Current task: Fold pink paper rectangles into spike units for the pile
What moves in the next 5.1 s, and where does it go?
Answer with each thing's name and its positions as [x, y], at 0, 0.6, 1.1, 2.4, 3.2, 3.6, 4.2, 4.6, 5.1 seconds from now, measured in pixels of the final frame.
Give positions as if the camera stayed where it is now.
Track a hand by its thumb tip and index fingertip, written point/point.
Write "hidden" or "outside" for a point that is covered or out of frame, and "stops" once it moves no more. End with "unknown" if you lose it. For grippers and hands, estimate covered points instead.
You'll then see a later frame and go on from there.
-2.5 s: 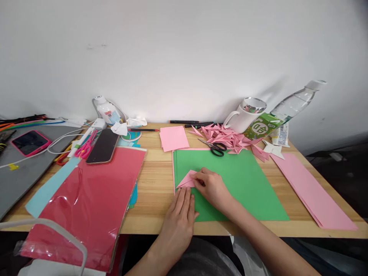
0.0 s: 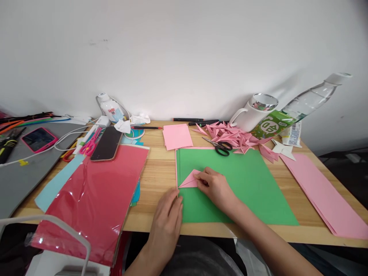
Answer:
folded pink paper: [191, 180] [193, 179] [194, 180] [197, 177] [192, 181] [192, 180] [190, 187] [199, 178] [199, 175]
left hand: [177, 208]/[184, 197] [190, 200]/[192, 188] [192, 200]/[191, 187] [197, 209]/[191, 187] [176, 207]/[181, 191] [174, 205]/[183, 198] [182, 188]/[184, 192] [189, 168]/[192, 173] [194, 159]/[194, 159]
right hand: [199, 179]/[196, 182] [199, 178]/[195, 183] [203, 179]/[194, 175] [196, 195]/[187, 183] [195, 192]/[187, 184] [195, 190]/[187, 182] [193, 191]/[187, 181] [189, 171]/[192, 175] [192, 163]/[192, 167]

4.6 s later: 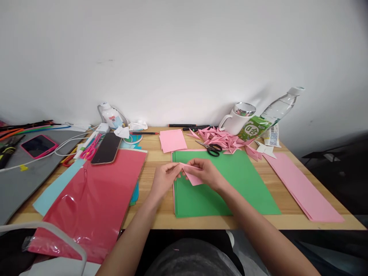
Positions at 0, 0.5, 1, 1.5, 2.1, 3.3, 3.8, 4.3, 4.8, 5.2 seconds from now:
folded pink paper: [192, 175] [192, 171] [195, 173] [197, 175] [195, 176] [194, 174] [187, 163] [191, 158] [187, 160] [186, 161]
left hand: [183, 166]/[186, 171] [187, 157]/[188, 158] [187, 160]/[186, 159] [187, 161]/[187, 163] [187, 163]/[187, 164] [187, 156]/[187, 162] [180, 149]/[178, 158] [190, 165]/[183, 169] [186, 156]/[179, 155] [188, 159]/[186, 157]
right hand: [183, 168]/[187, 173] [185, 161]/[186, 166] [185, 162]/[189, 168] [186, 164]/[188, 170] [186, 166]/[188, 171] [185, 164]/[189, 170] [186, 159]/[186, 166] [195, 152]/[198, 149] [189, 160]/[195, 155] [188, 161]/[189, 158]

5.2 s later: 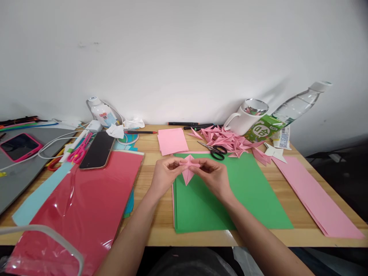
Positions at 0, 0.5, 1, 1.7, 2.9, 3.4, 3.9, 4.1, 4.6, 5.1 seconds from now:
folded pink paper: [188, 169] [188, 166] [187, 171] [189, 172] [189, 175] [188, 169] [187, 159] [184, 163] [180, 166] [180, 168]
left hand: [191, 166]/[187, 164] [189, 164]/[189, 164] [188, 164]/[187, 167] [191, 168]/[187, 164] [192, 167]/[188, 169] [190, 164]/[186, 167] [191, 164]/[184, 157] [190, 164]/[189, 164] [185, 166]/[186, 164] [185, 167]/[185, 166]
right hand: [191, 168]/[191, 164] [191, 166]/[192, 163] [191, 166]/[190, 166] [192, 166]/[190, 166] [191, 169]/[192, 164] [196, 164]/[198, 160] [195, 166]/[197, 159] [192, 167]/[191, 165] [192, 170]/[192, 168] [194, 170]/[191, 171]

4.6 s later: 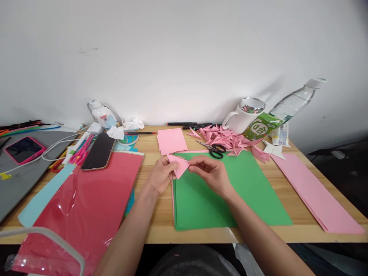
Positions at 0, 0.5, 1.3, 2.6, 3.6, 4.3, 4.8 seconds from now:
folded pink paper: [179, 165] [179, 167] [180, 167] [188, 170] [186, 163] [187, 164] [191, 163]
left hand: [183, 165]/[185, 163] [184, 166]/[183, 165] [186, 164]/[183, 163] [193, 171]/[186, 174] [192, 166]/[186, 169] [191, 166]/[185, 168] [196, 170]/[187, 174]

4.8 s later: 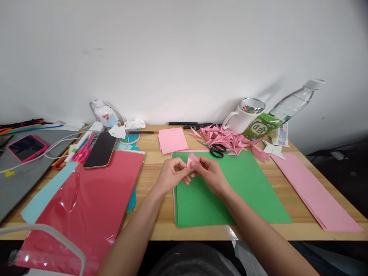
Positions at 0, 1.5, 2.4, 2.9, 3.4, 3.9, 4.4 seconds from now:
left hand: [197, 168]/[188, 172] [193, 165]/[190, 170] [196, 165]/[191, 169] [192, 162]/[189, 165] [193, 164]/[190, 167] [193, 165]/[190, 168] [192, 162]/[190, 169]
right hand: [191, 163]/[191, 167] [192, 165]/[193, 164] [193, 161]/[196, 160] [191, 166]/[193, 164] [193, 163]/[192, 164] [192, 165]/[192, 168] [196, 159]/[195, 160]

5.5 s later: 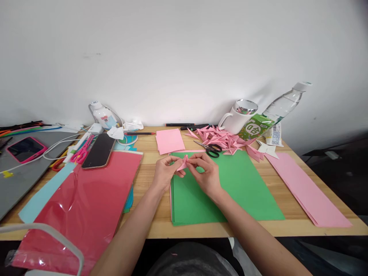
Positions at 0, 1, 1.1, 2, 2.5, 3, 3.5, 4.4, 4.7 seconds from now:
folded pink paper: [183, 163] [190, 160] [191, 160] [183, 160] [184, 159] [185, 162] [182, 163] [186, 162] [187, 163]
left hand: [186, 160]/[183, 163] [188, 164]/[186, 162] [188, 164]/[186, 161] [187, 161]/[182, 160] [186, 162]/[181, 154] [184, 160]/[184, 160] [183, 161]/[182, 159] [185, 162]/[182, 161] [189, 166]/[186, 161]

